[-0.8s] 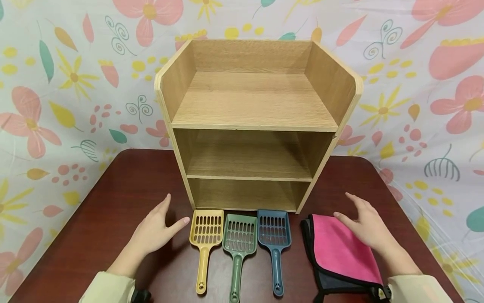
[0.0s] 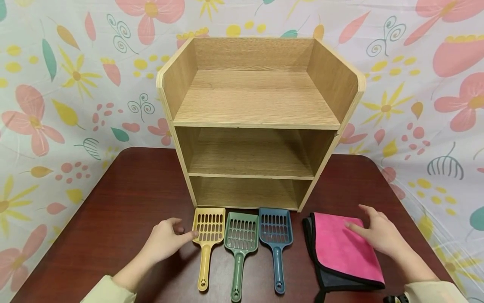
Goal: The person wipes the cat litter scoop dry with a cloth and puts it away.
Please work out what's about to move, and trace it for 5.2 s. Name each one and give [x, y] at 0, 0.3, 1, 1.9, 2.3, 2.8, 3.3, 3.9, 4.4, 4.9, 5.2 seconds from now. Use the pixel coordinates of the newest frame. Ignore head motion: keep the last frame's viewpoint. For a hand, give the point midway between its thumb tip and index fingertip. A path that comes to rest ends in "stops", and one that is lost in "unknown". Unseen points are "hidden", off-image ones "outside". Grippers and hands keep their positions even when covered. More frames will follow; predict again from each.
yellow litter scoop: [207, 239] [207, 239] [207, 239] [195, 237] [195, 232] [194, 232] [195, 225] [201, 218] [225, 212] [250, 215] [253, 213]
pink and dark gray cloth: [343, 249] [343, 249] [344, 250] [346, 241] [339, 233] [316, 218] [313, 213] [321, 218] [313, 217] [292, 219] [284, 215]
left hand: [197, 228] [201, 239] [214, 250] [196, 251] [194, 243] [193, 241] [194, 235] [197, 229] [222, 218] [245, 218] [251, 216]
right hand: [360, 215] [361, 218] [363, 234] [359, 214] [353, 206] [333, 188] [331, 184] [335, 187] [325, 192] [292, 199] [283, 209]

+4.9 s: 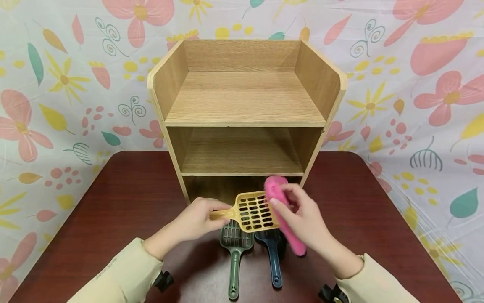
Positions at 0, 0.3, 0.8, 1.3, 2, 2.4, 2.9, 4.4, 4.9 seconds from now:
yellow litter scoop: [243, 213] [246, 211] [250, 215] [257, 211] [255, 210] [257, 214] [253, 208] [253, 204] [259, 198]
blue litter scoop: [271, 238] [271, 238] [271, 238] [267, 238] [268, 239] [268, 239] [268, 239] [262, 234] [259, 230]
left hand: [238, 216] [244, 214] [246, 218] [247, 213] [246, 209] [251, 209] [240, 206] [243, 209] [250, 208]
right hand: [283, 195] [275, 206] [282, 199] [290, 198] [279, 198] [270, 198] [283, 194] [292, 189] [298, 189]

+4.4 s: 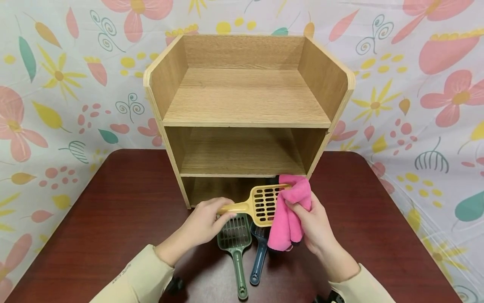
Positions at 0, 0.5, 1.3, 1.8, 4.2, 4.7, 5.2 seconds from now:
yellow litter scoop: [254, 206] [260, 201] [268, 203] [268, 203] [260, 219] stops
pink and dark gray cloth: [289, 212] [291, 212] [295, 204] [294, 206] [302, 226] stops
left hand: [244, 211] [251, 210] [264, 223] [263, 221] [252, 224] [252, 219] [252, 219]
right hand: [294, 191] [301, 191] [308, 188] [305, 191] [301, 202] unknown

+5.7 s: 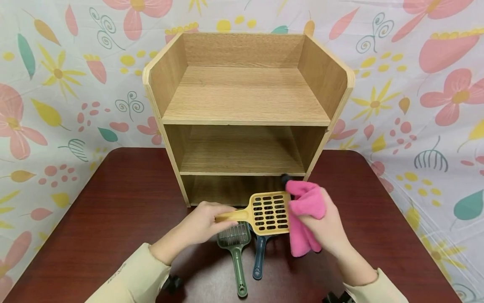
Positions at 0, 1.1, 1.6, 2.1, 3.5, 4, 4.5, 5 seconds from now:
yellow litter scoop: [254, 215] [261, 217] [259, 215] [259, 215] [263, 218] [260, 215] [266, 218] [265, 218]
pink and dark gray cloth: [304, 215] [290, 215] [287, 223] [297, 219] [283, 223] [293, 216] [306, 224] [303, 224]
left hand: [246, 219] [255, 223] [253, 221] [254, 221] [257, 223] [253, 221] [257, 224] [257, 222]
right hand: [299, 202] [278, 214] [285, 211] [292, 208] [285, 214] [302, 207] [313, 195] unknown

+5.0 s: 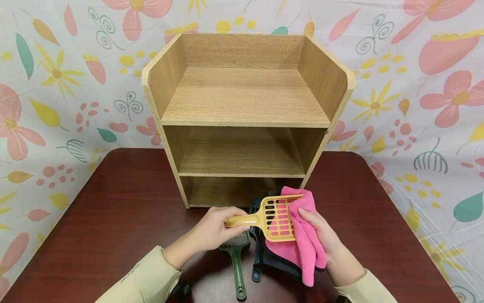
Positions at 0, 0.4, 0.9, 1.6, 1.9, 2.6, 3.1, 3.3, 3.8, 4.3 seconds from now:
yellow litter scoop: [265, 220] [267, 217] [265, 216] [267, 215] [268, 214] [275, 211] [275, 211] [271, 213] [275, 211] [278, 207]
pink and dark gray cloth: [303, 226] [301, 226] [306, 220] [304, 226] [304, 220] [299, 216] [300, 215] [308, 210] [295, 219] [289, 224]
left hand: [257, 224] [259, 221] [259, 222] [261, 221] [262, 221] [271, 223] [269, 225] [267, 225] [270, 224] [275, 224]

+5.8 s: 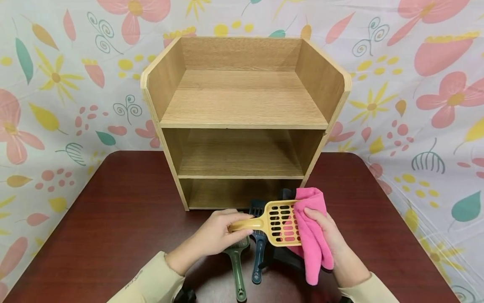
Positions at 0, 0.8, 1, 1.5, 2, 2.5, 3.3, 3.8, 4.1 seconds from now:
yellow litter scoop: [268, 223] [267, 233] [269, 238] [264, 217] [267, 211] [277, 215] [262, 214] [248, 205] [240, 195]
pink and dark gray cloth: [309, 234] [305, 237] [300, 238] [305, 224] [301, 220] [301, 223] [317, 219] [324, 220] [326, 220]
left hand: [261, 227] [262, 232] [265, 231] [256, 217] [262, 217] [269, 227] [252, 225] [234, 218] [223, 210]
right hand: [308, 205] [287, 218] [282, 222] [300, 198] [314, 196] [320, 199] [335, 194] [342, 196] [344, 197]

